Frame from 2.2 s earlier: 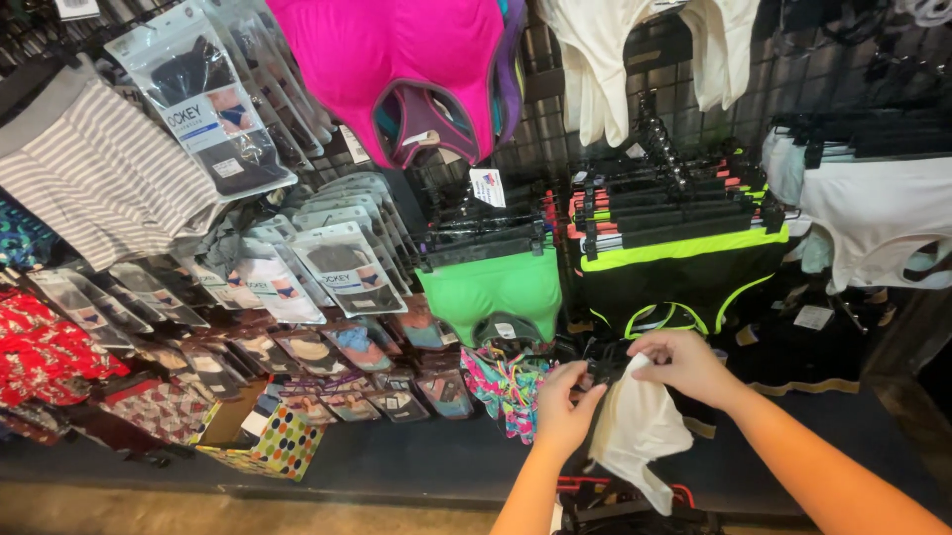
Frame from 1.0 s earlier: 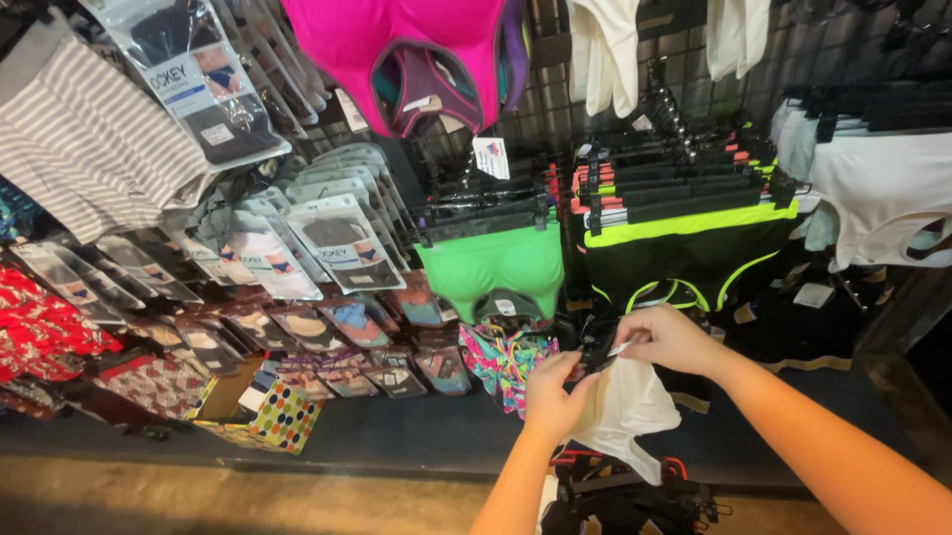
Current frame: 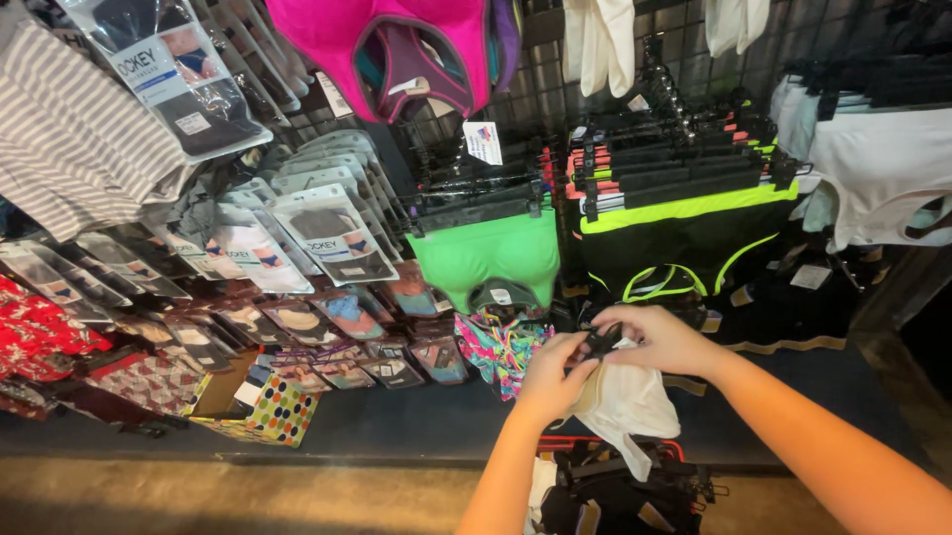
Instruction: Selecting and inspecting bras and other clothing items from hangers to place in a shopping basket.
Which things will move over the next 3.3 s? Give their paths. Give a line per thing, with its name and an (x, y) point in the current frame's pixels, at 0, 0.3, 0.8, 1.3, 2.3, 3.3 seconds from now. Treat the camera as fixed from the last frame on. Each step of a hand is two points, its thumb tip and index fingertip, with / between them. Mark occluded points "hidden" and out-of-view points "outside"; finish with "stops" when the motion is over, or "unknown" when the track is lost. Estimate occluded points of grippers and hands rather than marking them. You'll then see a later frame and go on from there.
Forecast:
cream sports bra: (628, 404) (633, 409) (639, 370) (605, 344) (693, 160) outside
black clip hanger: (599, 345) (596, 363) (613, 333) (602, 292) (681, 31) outside
left hand: (598, 362)/(591, 335) (582, 361)/(562, 323) (542, 389)/(527, 363) (515, 325)/(504, 290) (536, 118)/(524, 75) outside
right hand: (605, 360)/(598, 333) (616, 352)/(627, 342) (695, 300)/(689, 295) (715, 283)/(720, 223) (808, 45)/(821, 7) outside

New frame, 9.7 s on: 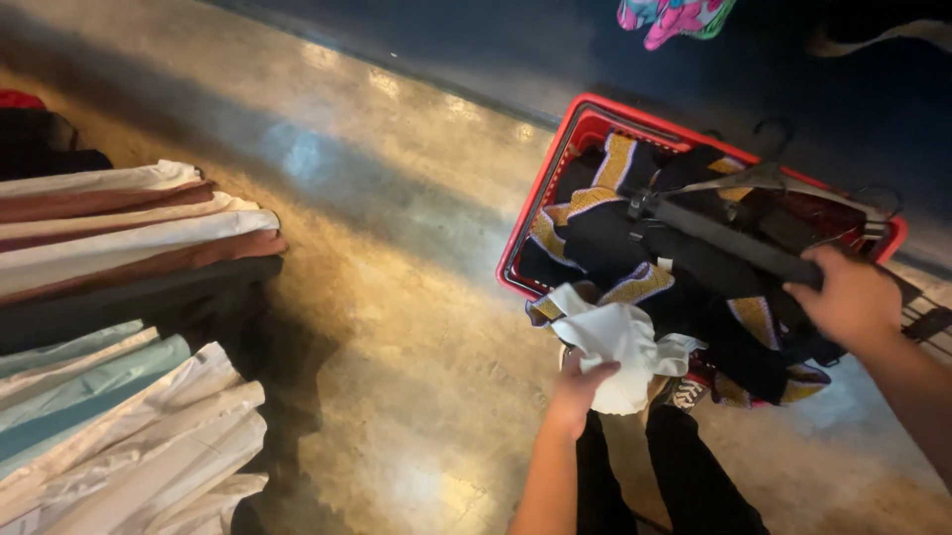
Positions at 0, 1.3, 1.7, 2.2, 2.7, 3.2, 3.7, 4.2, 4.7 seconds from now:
black clip hanger: (736, 242) outside hidden hidden hidden hidden hidden hidden hidden
left hand: (611, 368)/(605, 350) outside unknown
right hand: (798, 290)/(819, 262) outside unknown

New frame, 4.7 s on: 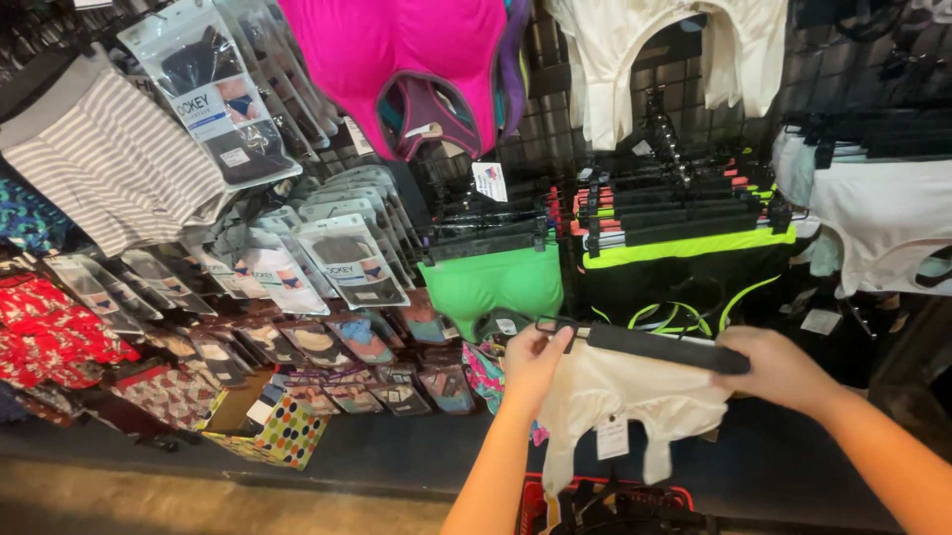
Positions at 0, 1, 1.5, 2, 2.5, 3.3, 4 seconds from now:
white sports bra with tag: (632, 394) (622, 453) (583, 412) (583, 434) (581, 440) (567, 452) (563, 453)
black clip hanger: (654, 346) (616, 420) (622, 396) (609, 373) (600, 380) (588, 390) (587, 393)
left hand: (565, 334)/(567, 332) (604, 392)/(588, 380) (574, 379)/(568, 345) (568, 381)/(569, 372) (561, 390)/(567, 381) (555, 394)/(562, 384) (544, 397)/(551, 398)
right hand: (718, 380)/(721, 360) (616, 399)/(600, 369) (632, 373)/(623, 336) (620, 386)/(617, 356) (611, 398)/(608, 368) (597, 405)/(593, 374) (593, 408)/(592, 381)

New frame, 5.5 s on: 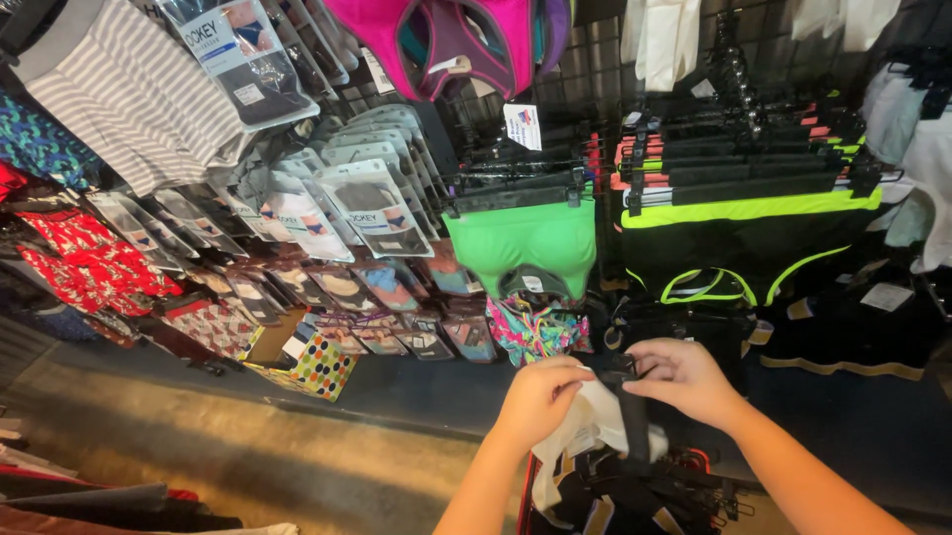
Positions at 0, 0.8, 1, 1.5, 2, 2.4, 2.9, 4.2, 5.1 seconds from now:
white sports bra with tag: (588, 428) (580, 435) (574, 430) (584, 438) (572, 433) (583, 443) (589, 436) (583, 427) (607, 374)
black clip hanger: (632, 413) (597, 375) (598, 377) (597, 383) (597, 383) (595, 385) (597, 375) (627, 321) (595, 296)
left hand: (575, 389)/(590, 381) (563, 388)/(568, 382) (564, 385)/(564, 381) (563, 385)/(565, 378) (566, 386)/(568, 375) (571, 390)/(570, 380) (589, 398)/(580, 364) (549, 355)/(557, 347) (472, 358)/(487, 347)
right hand: (636, 392)/(629, 360) (615, 396)/(605, 364) (612, 398)/(605, 366) (609, 403)/(605, 372) (606, 398)/(605, 369) (603, 401)/(601, 370) (610, 396)/(594, 361) (580, 405)/(578, 391) (715, 315)/(713, 309)

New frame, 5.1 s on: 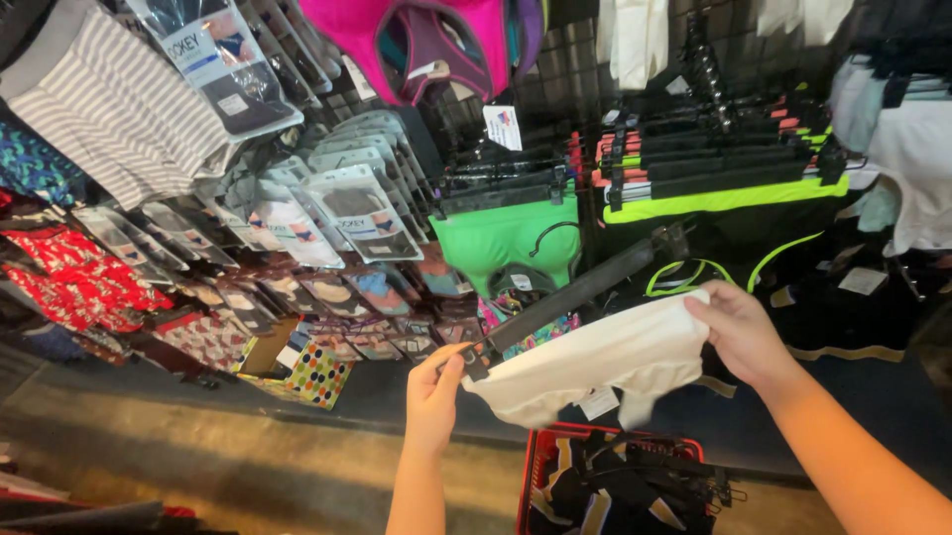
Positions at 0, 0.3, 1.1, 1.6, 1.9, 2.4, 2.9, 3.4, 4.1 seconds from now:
white sports bra with tag: (595, 369) (625, 364) (666, 339) (676, 354) (663, 374) (692, 363) (695, 353) (688, 356) (670, 360)
black clip hanger: (577, 293) (596, 296) (620, 297) (667, 267) (650, 286) (635, 326) (648, 291) (652, 291) (662, 284)
left hand: (460, 361)/(475, 349) (471, 363)/(486, 351) (531, 345)/(512, 315) (668, 274)/(660, 251) (660, 280)/(655, 258) (652, 280)/(634, 261) (667, 302)/(650, 279) (666, 307)/(649, 284) (671, 304)/(658, 270)
right hand: (697, 303)/(694, 298) (737, 265)/(740, 264) (715, 259)/(738, 265) (656, 304)/(668, 296) (656, 313)/(671, 309) (677, 302)/(686, 300) (702, 287)/(695, 279) (704, 281)/(685, 278) (664, 315)/(655, 261)

